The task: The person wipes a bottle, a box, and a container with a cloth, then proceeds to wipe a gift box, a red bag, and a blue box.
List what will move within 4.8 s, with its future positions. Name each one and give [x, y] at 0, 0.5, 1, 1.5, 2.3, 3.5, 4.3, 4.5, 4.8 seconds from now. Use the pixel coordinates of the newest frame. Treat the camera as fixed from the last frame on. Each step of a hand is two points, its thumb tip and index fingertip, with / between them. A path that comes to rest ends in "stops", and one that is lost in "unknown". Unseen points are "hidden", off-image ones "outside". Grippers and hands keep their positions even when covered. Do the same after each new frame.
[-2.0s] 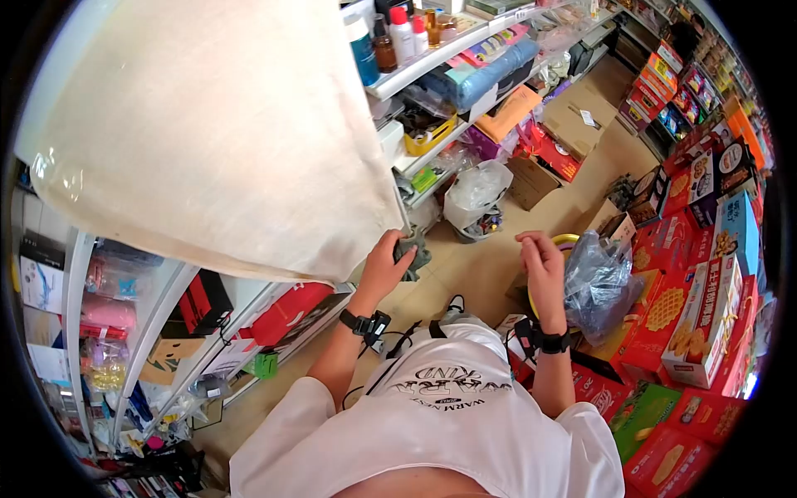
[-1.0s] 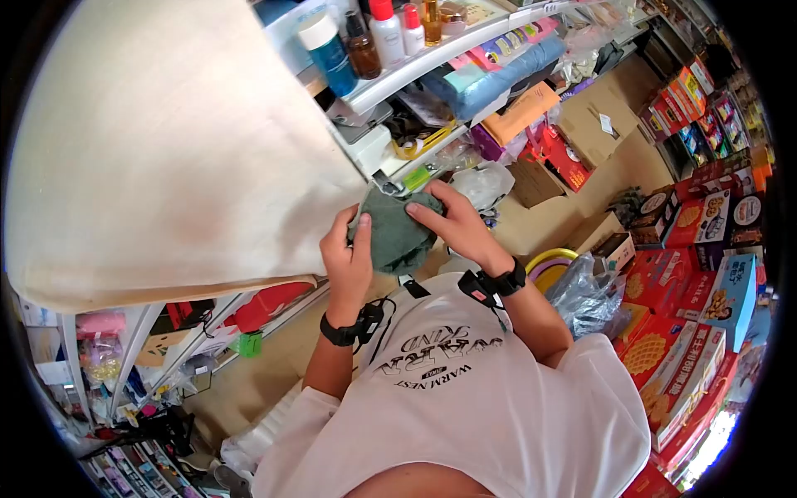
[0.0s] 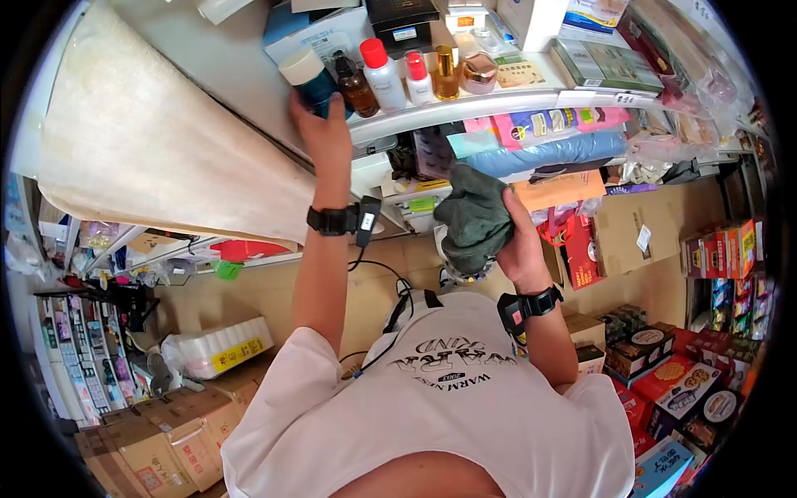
grey-green cloth: [473, 219] [495, 218] [400, 210] [365, 199] [318, 216] [265, 263] [441, 224] [411, 220] [348, 245]
blue bottle with white cap: [313, 83] [302, 109] [391, 247] [363, 248] [324, 261] [278, 278] [409, 251] [382, 249] [323, 226]
left hand: [336, 88]/[299, 83] [334, 112]/[298, 111] [409, 260]/[392, 224] [386, 259]/[364, 211] [341, 275]/[310, 234] [293, 291]/[267, 257] [423, 272]/[402, 222] [406, 261]/[378, 214] [316, 254]/[302, 222]
right hand: [509, 185]/[482, 177] [547, 178]/[513, 169] [409, 222]/[405, 208] [381, 206]/[374, 191] [322, 212]/[340, 170] [269, 240]/[251, 217] [475, 216]/[456, 193] [427, 219]/[449, 192] [335, 258]/[338, 223]

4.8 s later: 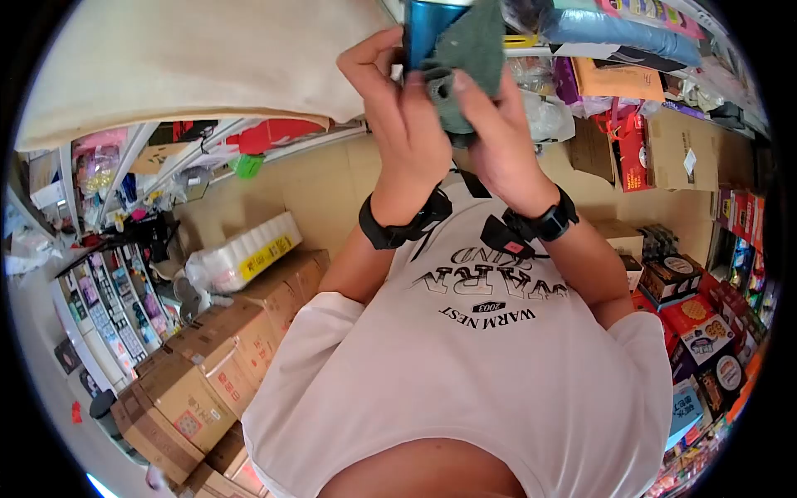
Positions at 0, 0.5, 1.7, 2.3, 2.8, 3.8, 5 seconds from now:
grey-green cloth: [467, 62] [473, 111] [603, 147] [597, 98] [595, 117] [554, 98] [570, 52]
blue bottle with white cap: [430, 31] [452, 75] [618, 143] [603, 71] [590, 76] [533, 54] [559, 14]
left hand: [418, 72]/[395, 25] [429, 113]/[426, 88] [607, 153]/[612, 116] [585, 79]/[585, 69] [604, 123]/[572, 78] [525, 36]/[529, 21] outside/[552, 1]
right hand: [451, 76]/[446, 36] [467, 109]/[453, 84] [617, 156]/[607, 136] [620, 85]/[599, 75] [623, 73]/[600, 73] [573, 104]/[538, 87] [603, 44]/[583, 68]

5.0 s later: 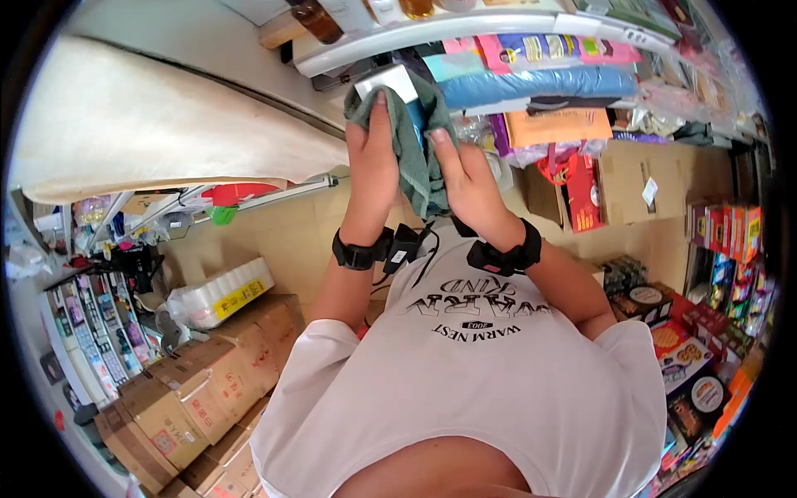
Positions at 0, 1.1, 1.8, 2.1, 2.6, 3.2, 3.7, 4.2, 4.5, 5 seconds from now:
grey-green cloth: [408, 143] [413, 193] [458, 160] [478, 156] [475, 164] [441, 148] [388, 147] [417, 161] [470, 167] [426, 52]
blue bottle with white cap: [401, 106] [387, 142] [247, 37] [265, 23] [274, 20] stops
left hand: [375, 96]/[394, 93] [330, 143]/[317, 116] [260, 18]/[200, 19] [260, 6]/outside [275, 18]/[237, 9] [413, 131]/[447, 129] [360, 136]/[394, 119] [382, 154]/[414, 132] [438, 159]/[463, 139] [438, 45]/[399, 30]
right hand: [439, 127]/[436, 149] [401, 174]/[394, 155] [456, 141]/[448, 135] [483, 136]/[474, 131] [480, 139]/[468, 134] [436, 131]/[446, 101] [519, 66]/[509, 59] outside [532, 3]/outside [564, 60]/[560, 50]

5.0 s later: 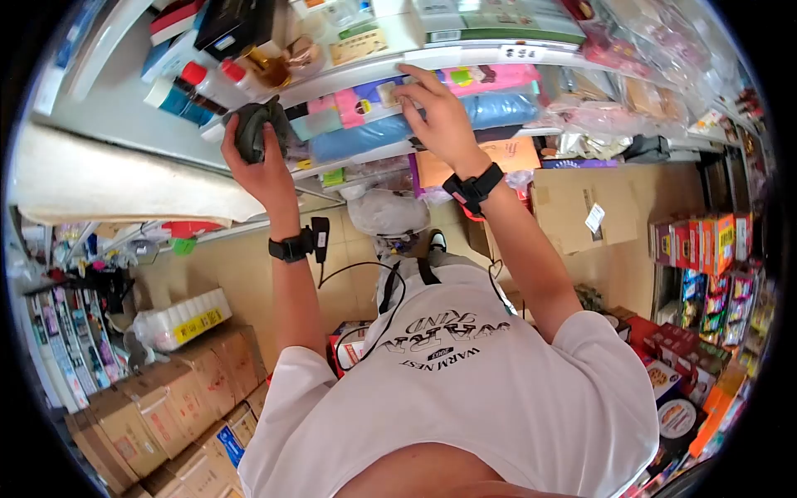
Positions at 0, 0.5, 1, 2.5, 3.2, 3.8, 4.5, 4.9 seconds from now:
grey-green cloth: [260, 127] [417, 46] [414, 55] [390, 135] [245, 145] [265, 132] [346, 193] [360, 229]
long white-green box with painted figures: [498, 20] [496, 16] [492, 20] [376, 117] [383, 126] [341, 128] [468, 133] [421, 161]
left hand: [268, 120]/[239, 113] [406, 59]/[431, 13] [397, 66]/[436, 25] [405, 168]/[409, 116] [260, 157]/[230, 128] [285, 165]/[294, 127] [341, 180]/[337, 136] [359, 216]/[345, 169]
right hand: [405, 101]/[400, 93] [565, 47]/[586, 37] [562, 45]/[588, 36] [475, 143]/[477, 115] [501, 148]/[489, 113] [406, 144]/[420, 111] [409, 147]/[362, 160] [396, 174]/[378, 180]

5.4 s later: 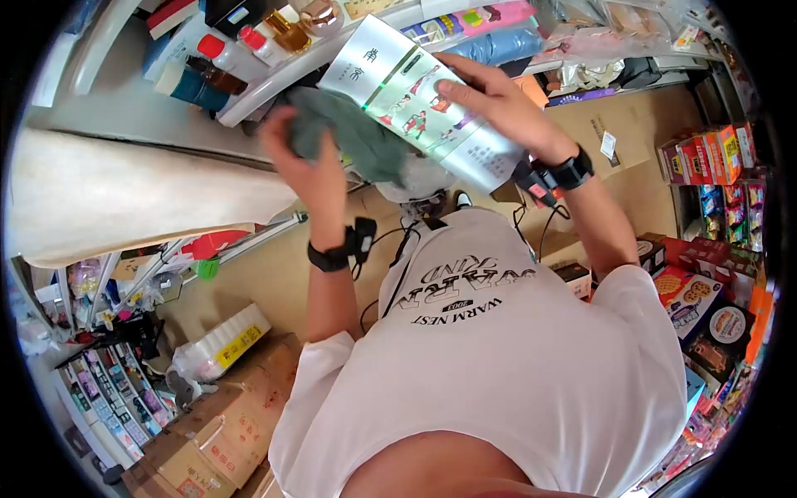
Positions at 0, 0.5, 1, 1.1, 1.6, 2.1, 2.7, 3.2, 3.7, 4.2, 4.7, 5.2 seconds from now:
grey-green cloth: [346, 134] [327, 118] [254, 137] [254, 138] [251, 96] [372, 68] [273, 89] [263, 111] [276, 130] [432, 84] [374, 102] [332, 73]
long white-green box with painted figures: [421, 105] [419, 116] [357, 102] [358, 99] [372, 75] [405, 64] [415, 60] [407, 51] [374, 45] outside [500, 43] [415, 79]
left hand: [345, 136]/[319, 111] [317, 105]/[299, 81] [253, 134]/[233, 117] [252, 132]/[232, 116] [262, 90]/[241, 65] [342, 67]/[340, 25] [245, 70]/[253, 55] [220, 90]/[235, 49] [218, 112]/[255, 46] [451, 83]/[420, 39] [382, 82]/[368, 45] [342, 43]/[305, 13]
right hand: [440, 87]/[427, 61] [428, 96]/[401, 60] [472, 81]/[461, 68] [473, 78]/[462, 68] [483, 55]/[467, 38] [505, 51]/[477, 40] [570, 53]/[537, 39] [496, 55]/outside [464, 63]/[532, 23] [459, 104]/[447, 26] [531, 48]/[488, 20] [431, 100]/[420, 76]

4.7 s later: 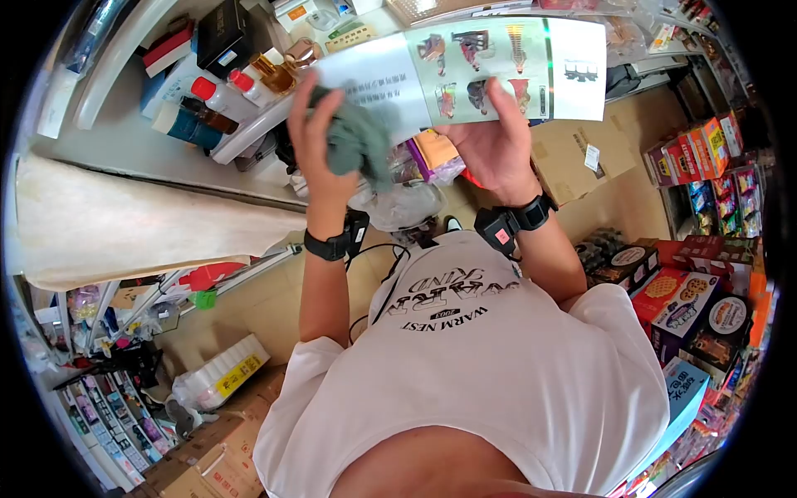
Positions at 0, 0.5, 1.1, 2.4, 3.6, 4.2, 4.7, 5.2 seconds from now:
grey-green cloth: [355, 139] [316, 114] [398, 161] [401, 161] [356, 149] [344, 147] [372, 128] [420, 54]
long white-green box with painted figures: [467, 75] [391, 115] [418, 102] [430, 123] [424, 73] [389, 69] [407, 50] [453, 2]
left hand: [361, 119]/[346, 86] [322, 86]/[289, 56] [424, 157]/[372, 94] [402, 154]/[389, 108] [361, 125]/[321, 108] [321, 135]/[318, 119] [348, 109]/[344, 100] [407, 42]/[391, 30]
right hand: [496, 77]/[456, 52] [406, 135]/[397, 110] [459, 65]/[444, 57] [427, 172]/[413, 120] [491, 37]/[484, 34] outside outside outside

